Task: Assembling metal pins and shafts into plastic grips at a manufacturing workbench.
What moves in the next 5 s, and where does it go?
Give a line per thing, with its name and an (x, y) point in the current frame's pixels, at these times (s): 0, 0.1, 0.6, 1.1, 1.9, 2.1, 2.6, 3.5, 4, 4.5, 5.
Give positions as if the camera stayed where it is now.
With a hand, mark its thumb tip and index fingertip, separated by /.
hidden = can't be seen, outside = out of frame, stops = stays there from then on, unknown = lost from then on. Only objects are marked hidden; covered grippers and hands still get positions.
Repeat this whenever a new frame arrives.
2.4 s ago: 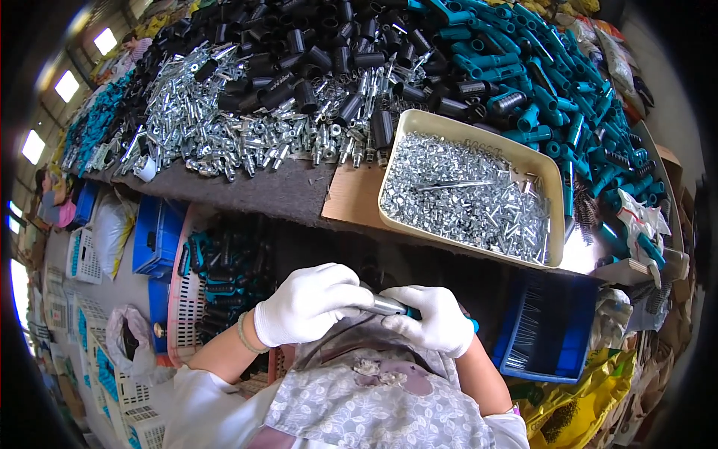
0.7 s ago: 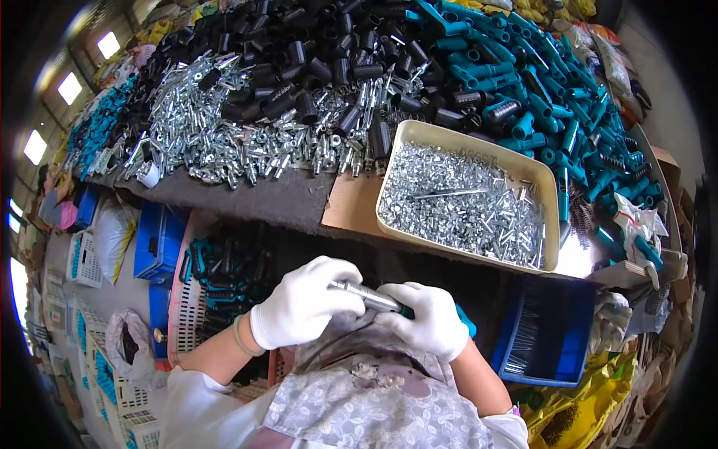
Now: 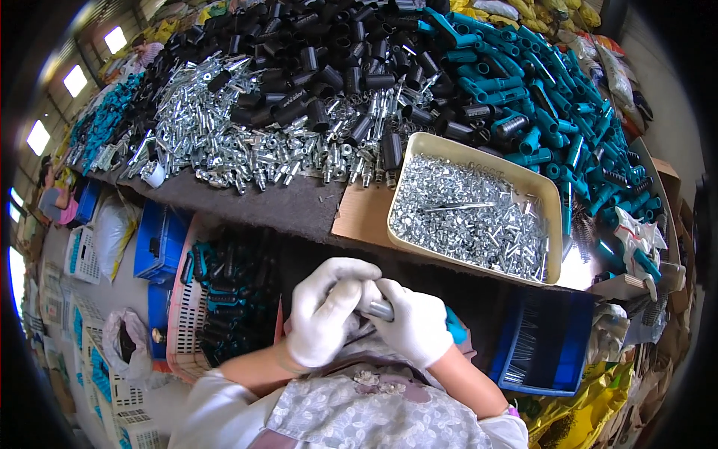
teal and black pistol-grip tool with metal barrel: (404, 315) (401, 324) (387, 365) (371, 404) (372, 359) (391, 346) (418, 305) (423, 317) (450, 350) (449, 319) (385, 317)
left hand: (363, 291)/(378, 277) (365, 289)/(392, 294) (401, 362)/(413, 366) (388, 411)/(397, 407) (420, 367)/(423, 374) (405, 297)/(415, 292) (383, 349)/(398, 333) (366, 338)/(381, 349) (358, 377)/(386, 356) (384, 326)/(387, 321) (372, 338)/(383, 302)
right hand: (371, 315)/(381, 303) (360, 323)/(363, 314) (359, 349)/(356, 330) (384, 351)/(375, 327) (387, 291)/(383, 277) (385, 284)/(382, 272) (370, 327)/(372, 303) (356, 331)/(352, 319) (525, 328)/(498, 334) (515, 328)/(494, 302) (410, 266)/(404, 260)

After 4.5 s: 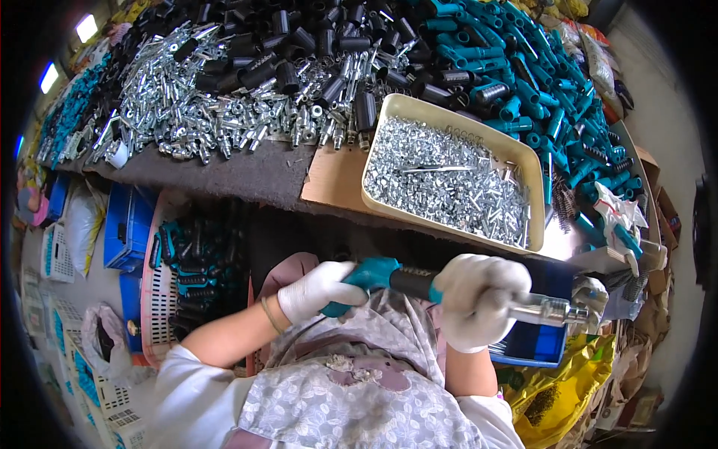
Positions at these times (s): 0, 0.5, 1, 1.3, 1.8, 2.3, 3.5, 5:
teal and black pistol-grip tool with metal barrel: (432, 287) (360, 288) (351, 297) (355, 292) hidden hidden (167, 226) hidden
left hand: (360, 298)/(364, 292) (349, 312)/(358, 272) (357, 294)/(352, 277) (364, 295)/(353, 279) (364, 292)/(356, 287) (371, 283)/(367, 276) (170, 238)/(158, 231) (378, 74)/(358, 60)
right hand: (508, 295)/(483, 267) (383, 235)/(376, 229) (339, 214)/(334, 210) (353, 228)/(351, 225) (352, 255)/(354, 247) (366, 249)/(371, 242) (393, 266)/(386, 265) (324, 251)/(306, 250)

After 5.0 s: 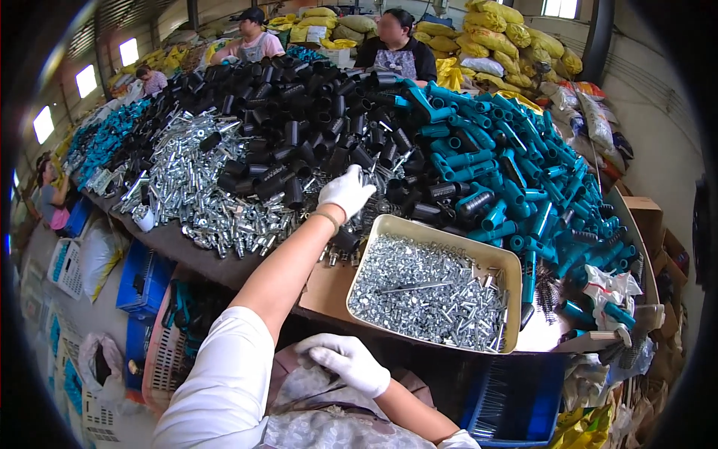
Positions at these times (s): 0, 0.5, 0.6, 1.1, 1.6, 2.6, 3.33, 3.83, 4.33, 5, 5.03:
slotted steel barrel: hidden (346, 199) (344, 196) (285, 306) (270, 252) (315, 188) (331, 367) (307, 372) (305, 366) (348, 373) (347, 373)
steel shaft with protruding pin: hidden hidden hidden (329, 258) (308, 279) stops
left hand: (373, 189)/(357, 173) (348, 209)/(353, 192) (337, 216)/(345, 196) (279, 323)/(288, 293) (275, 269)/(273, 240) (309, 211)/(307, 212) (312, 374)/(314, 359) (340, 395)/(340, 368) (332, 389)/(319, 324) (338, 365)/(339, 337) (341, 368)/(341, 342)
right hand: (311, 352)/(298, 348) (326, 311)/(314, 291) (328, 309)/(316, 290) (329, 303)/(315, 291) (322, 317)/(308, 306) (329, 327)/(306, 322) (342, 374)/(342, 357) (361, 377)/(351, 359) (455, 251)/(458, 251) (383, 383)/(365, 381) (385, 380)/(362, 381)

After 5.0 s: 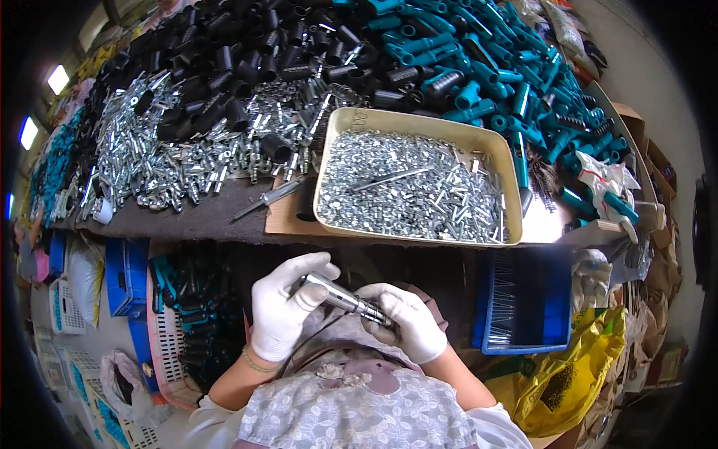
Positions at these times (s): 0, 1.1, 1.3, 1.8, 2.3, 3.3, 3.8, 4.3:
slotted steel barrel: (340, 295) (360, 312) (363, 312) (359, 308) (334, 285) (326, 306) (337, 322) (343, 326)
thin steel pin with cylindrical head: hidden hidden hidden (519, 268) (367, 306) (345, 312) (422, 297) (398, 306)
thin wire coil spring: (380, 318) hidden hidden hidden (363, 258) (364, 281) (375, 310) (380, 315)
left hand: (329, 289)/(324, 259) (355, 325)/(356, 306) (361, 325)/(362, 306) (360, 321)/(360, 303) (337, 310)/(327, 279) (326, 322)/(318, 292) (336, 332)/(332, 311) (345, 337)/(344, 316)
right hand: (386, 295)/(360, 302) (498, 267)/(496, 261) (491, 262)/(486, 256) (520, 267)/(521, 263) (371, 315)/(361, 295) (358, 312)/(360, 306) (431, 301)/(431, 291) (398, 317)/(400, 301)

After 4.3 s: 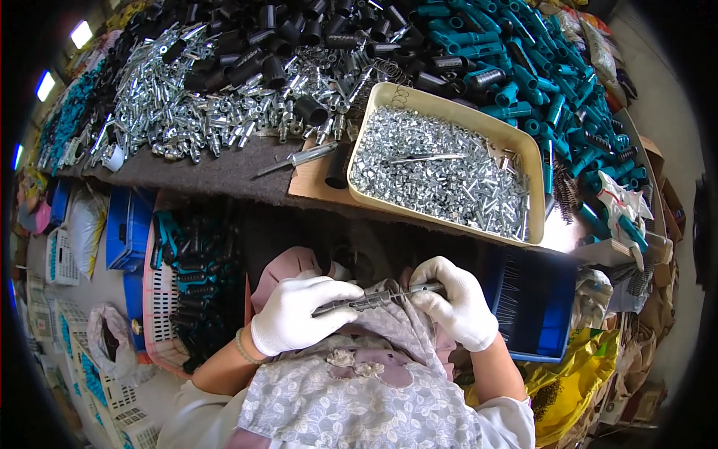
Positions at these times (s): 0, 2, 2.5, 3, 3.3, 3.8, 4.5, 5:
slotted steel barrel: (355, 303) (381, 292) (360, 292) (369, 289) (370, 293) (368, 287) (348, 316) hidden
teal plastic tube housing: hidden hidden hidden hidden hidden (466, 273) (394, 314) (396, 322)
left hand: (354, 315)/(357, 292) (363, 301)/(369, 287) (358, 304)/(360, 284) (368, 302)/(369, 280) (369, 304)/(370, 283) (367, 301)/(367, 278) (372, 339)/(377, 296) (377, 343)/(393, 307)
right hand: (412, 300)/(415, 285) (428, 300)/(404, 288) (551, 174)/(557, 171) (544, 145)/(549, 138) (550, 145)/(563, 137) (490, 273)/(495, 249) (402, 326)/(402, 301) (405, 330)/(402, 286)

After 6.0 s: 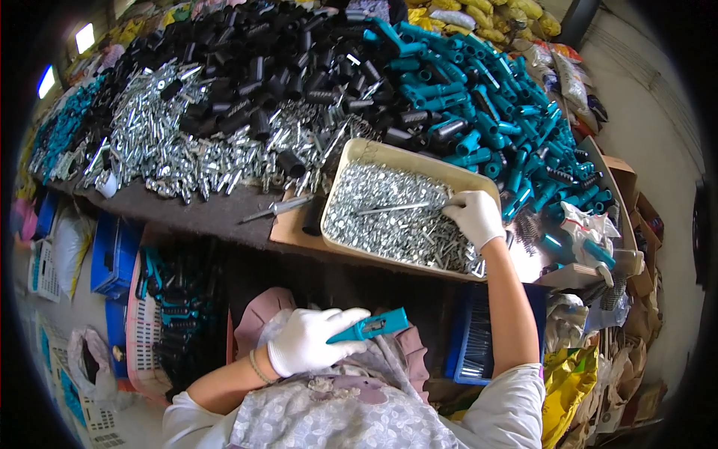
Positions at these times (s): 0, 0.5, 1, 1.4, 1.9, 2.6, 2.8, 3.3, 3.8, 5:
teal plastic tube housing: (370, 327) (347, 324) (350, 325) (344, 332) (344, 329) (352, 310) (347, 310) (346, 309) (344, 322) (359, 310)
small steel dowel pin: (448, 203) (399, 287) (363, 324) hidden hidden hidden hidden hidden hidden hidden
left hand: (361, 348)/(365, 314) (338, 342)/(341, 313) (347, 338)/(346, 312) (347, 344)/(346, 322) (337, 346)/(345, 319) (339, 328)/(345, 297) (337, 328)/(342, 297) (335, 328)/(339, 296) (338, 334)/(353, 277) (342, 331)/(349, 302)
right hand: (447, 209)/(450, 206) (412, 287)/(412, 277) (372, 323)/(370, 318) (362, 333)/(366, 320) (341, 336)/(358, 323) (382, 229)/(389, 225) (394, 223)/(398, 216) (406, 219)/(408, 213) (344, 305)/(352, 300) (413, 224)/(415, 223)

